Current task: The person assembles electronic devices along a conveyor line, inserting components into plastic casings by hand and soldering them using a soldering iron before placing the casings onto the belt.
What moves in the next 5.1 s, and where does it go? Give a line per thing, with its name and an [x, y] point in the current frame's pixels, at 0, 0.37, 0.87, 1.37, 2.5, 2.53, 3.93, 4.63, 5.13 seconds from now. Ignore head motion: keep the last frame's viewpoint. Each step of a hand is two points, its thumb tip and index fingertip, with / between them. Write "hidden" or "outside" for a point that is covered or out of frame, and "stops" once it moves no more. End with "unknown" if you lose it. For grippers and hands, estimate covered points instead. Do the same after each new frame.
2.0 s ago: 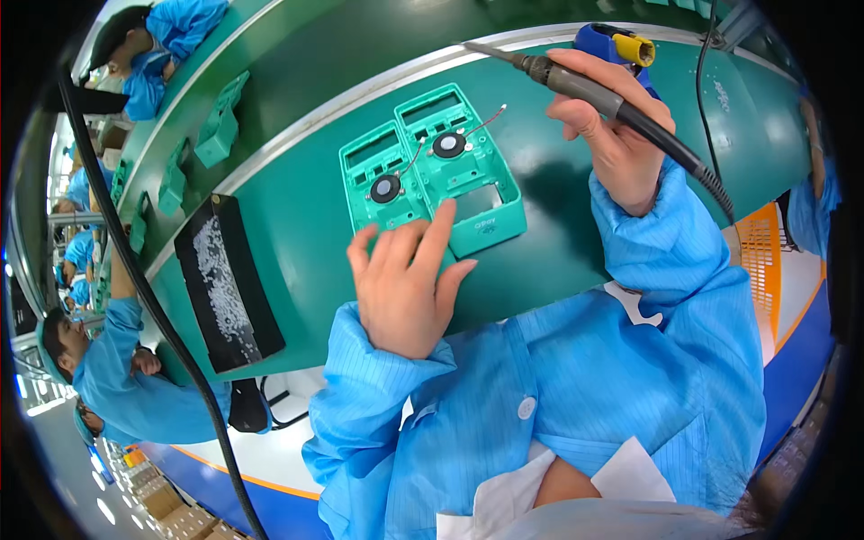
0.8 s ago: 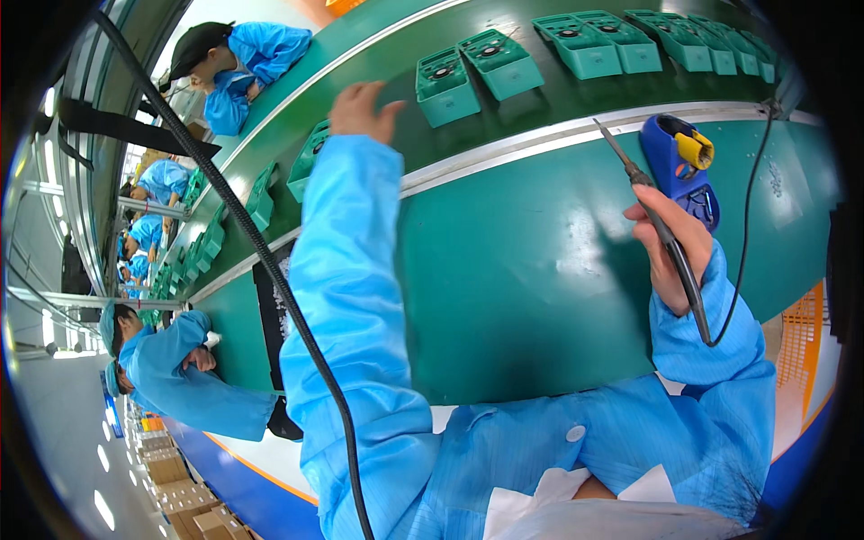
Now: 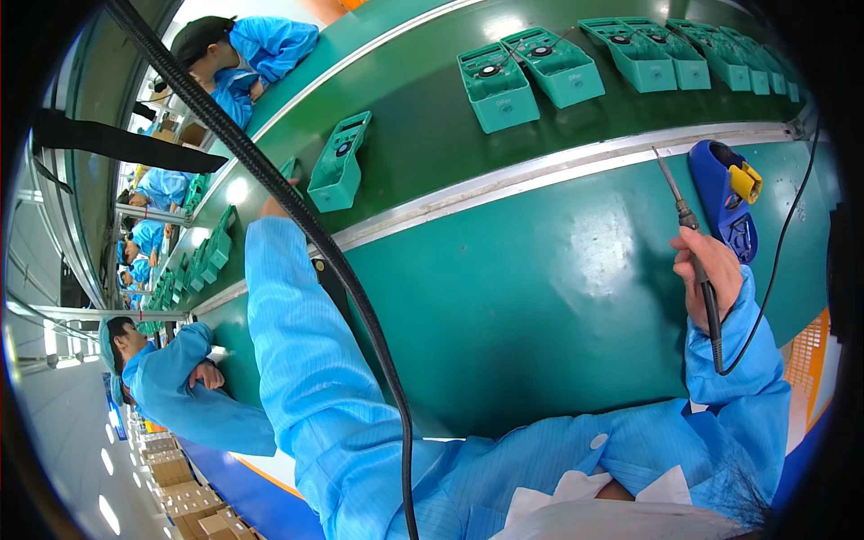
soldering iron: [695, 250] [695, 261] [699, 270] [730, 303] [768, 279] [769, 281] [709, 308] [700, 317] [682, 303]
green plastic casing: [286, 175] [315, 161] [394, 210] [537, 313] [526, 273] [526, 271] [558, 276] stops
green plastic casing: [337, 163] [349, 159] [451, 204] [607, 300] stops
left hand: [288, 211]/[289, 178] [321, 209]/[325, 180] [426, 250]/[403, 225] [569, 355]/[563, 327] [579, 292]/[599, 281] [579, 292]/[598, 281] [636, 340]/[622, 339] [630, 323]/[635, 329] [611, 318]/[613, 306]
right hand: [671, 266]/[683, 227] [671, 266]/[684, 229] [670, 265]/[682, 233] [693, 303]/[716, 262] [745, 257]/[764, 236] [745, 259]/[764, 235] [661, 321]/[701, 280] [645, 335]/[687, 295] [635, 316]/[652, 266]

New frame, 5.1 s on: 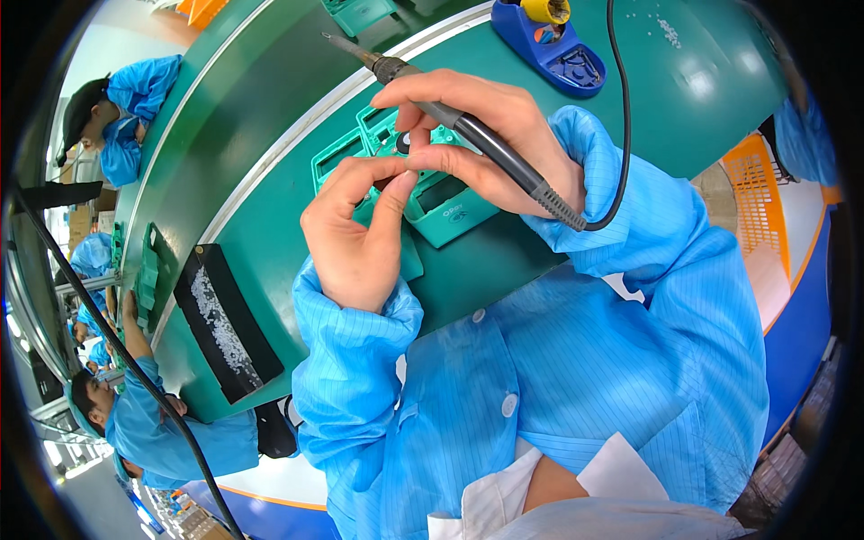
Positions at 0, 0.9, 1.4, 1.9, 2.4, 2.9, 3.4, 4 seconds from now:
soldering iron: [462, 123] [468, 116] [477, 99] [503, 90] [629, 76] [609, 97] stops
left hand: [409, 179]/[406, 167] [410, 167]/[403, 154] [404, 170]/[412, 155] [386, 164]/[397, 157] [397, 176]/[403, 168] [395, 177]/[398, 174] [396, 177]/[398, 173] [379, 175]/[394, 164]
right hand: [418, 161]/[383, 99] [421, 148]/[394, 93] [423, 143]/[396, 90] [441, 118]/[421, 65] [569, 57]/[584, 7] [554, 74]/[554, 28] [562, 72]/[566, 32] [559, 64]/[569, 29]

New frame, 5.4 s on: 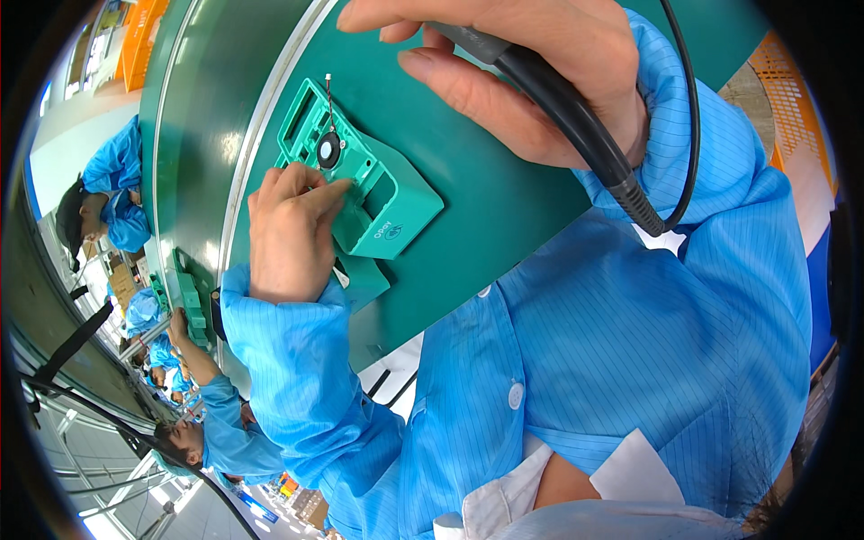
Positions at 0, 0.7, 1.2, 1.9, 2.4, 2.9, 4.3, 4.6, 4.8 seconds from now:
soldering iron: [510, 57] [510, 46] [508, 43] [410, 93] [395, 111] [399, 114] [410, 155] stops
green plastic casing: [355, 274] [355, 274] [355, 274] [317, 238] [323, 231] [320, 233] hidden hidden [321, 237]
green plastic casing: [359, 171] [359, 171] [359, 171] [379, 153] [380, 149] [375, 155] hidden hidden [355, 173]
left hand: [324, 208]/[343, 178] [334, 202]/[346, 183] [293, 228]/[296, 204] [440, 251]/[393, 224] [432, 231]/[401, 213] [433, 237]/[400, 216] unknown
right hand: [412, 16]/outside [428, 39]/outside [424, 28]/[378, 6] [370, 133]/[353, 120] [365, 148]/[364, 144] [362, 156]/[365, 147] [369, 185]/[365, 169] stops

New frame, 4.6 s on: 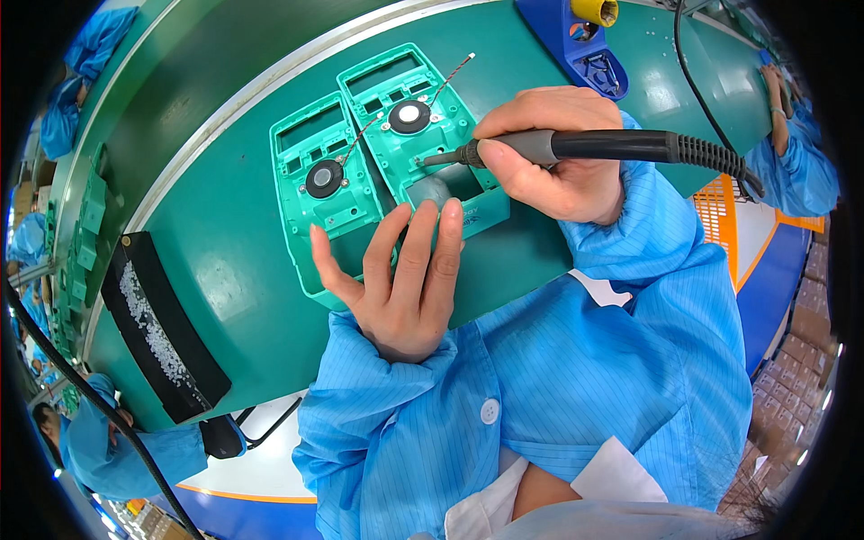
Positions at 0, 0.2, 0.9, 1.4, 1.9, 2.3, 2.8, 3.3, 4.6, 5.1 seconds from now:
soldering iron: [556, 146] [556, 148] [564, 147] [603, 97] [441, 181] [436, 175] [434, 178] [436, 174] [432, 203] [486, 170]
green plastic casing: hidden [422, 143] [424, 145] [404, 140] stops
right hand: [483, 152]/[489, 143] [486, 154]/[481, 141] [491, 156]/[487, 140] [513, 104]/[495, 86] [371, 214]/[368, 198] [370, 209]/[366, 193] [368, 208]/[365, 191] [367, 204]/[368, 188] [364, 225]/[363, 205] [390, 194]/[382, 168]

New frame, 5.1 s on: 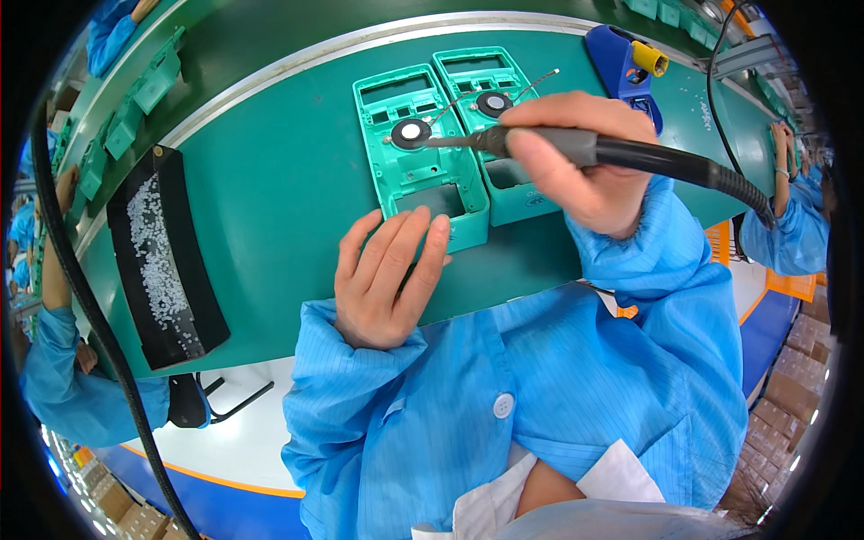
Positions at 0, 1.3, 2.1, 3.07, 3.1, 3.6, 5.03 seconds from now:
soldering iron: [591, 148] [676, 136] [655, 140] [622, 132] [621, 132] [680, 131] [603, 147]
green plastic casing: [419, 157] outside outside stops
green plastic casing: [499, 127] outside outside outside outside outside hidden
green plastic casing: hidden outside [145, 99] [241, 95] [248, 96] [427, 129] [430, 138]
green plastic casing: hidden [176, 47] [176, 47] [273, 25] [285, 29] [514, 128] [521, 132]
left hand: [443, 259]/[443, 223] outside [150, 131]/[130, 104] [243, 84]/[231, 61] [256, 91]/[245, 66] [458, 212]/[458, 187] [492, 228]/[504, 188]
right hand: [509, 148]/[508, 126] [649, 123]/[668, 90] [632, 151]/[641, 113] [602, 141]/[605, 113] [602, 139]/[605, 111] [648, 132]/[647, 75] [559, 141]/[562, 135]

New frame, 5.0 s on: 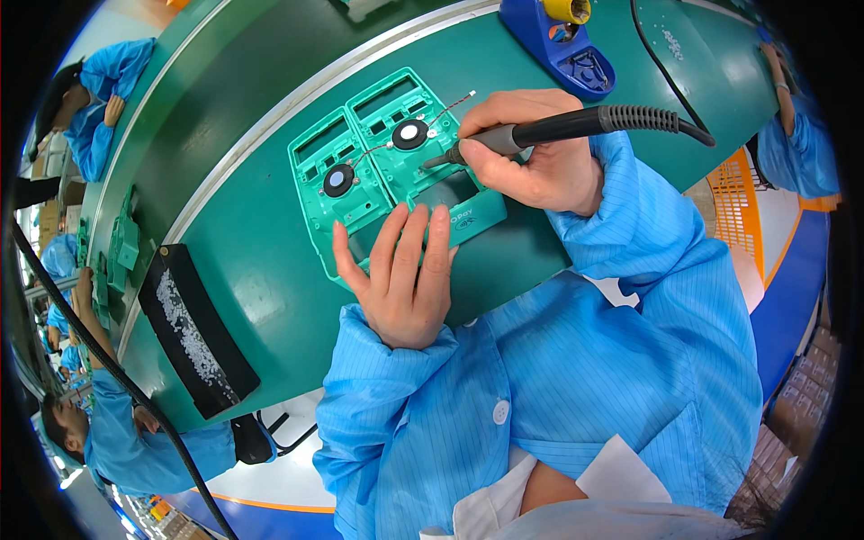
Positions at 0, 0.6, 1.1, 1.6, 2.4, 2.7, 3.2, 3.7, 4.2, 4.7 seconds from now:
soldering iron: [520, 135] [544, 128] [531, 160] [524, 162] [561, 140] [555, 114] [430, 189] [425, 188] [434, 186] [443, 184]
right hand: [468, 149]/[468, 142] [483, 142]/[482, 134] [475, 167]/[474, 154] [471, 169]/[471, 158] [490, 147]/[488, 135] [466, 142]/[455, 121] [383, 219]/[376, 200] [378, 218]/[373, 196] unknown

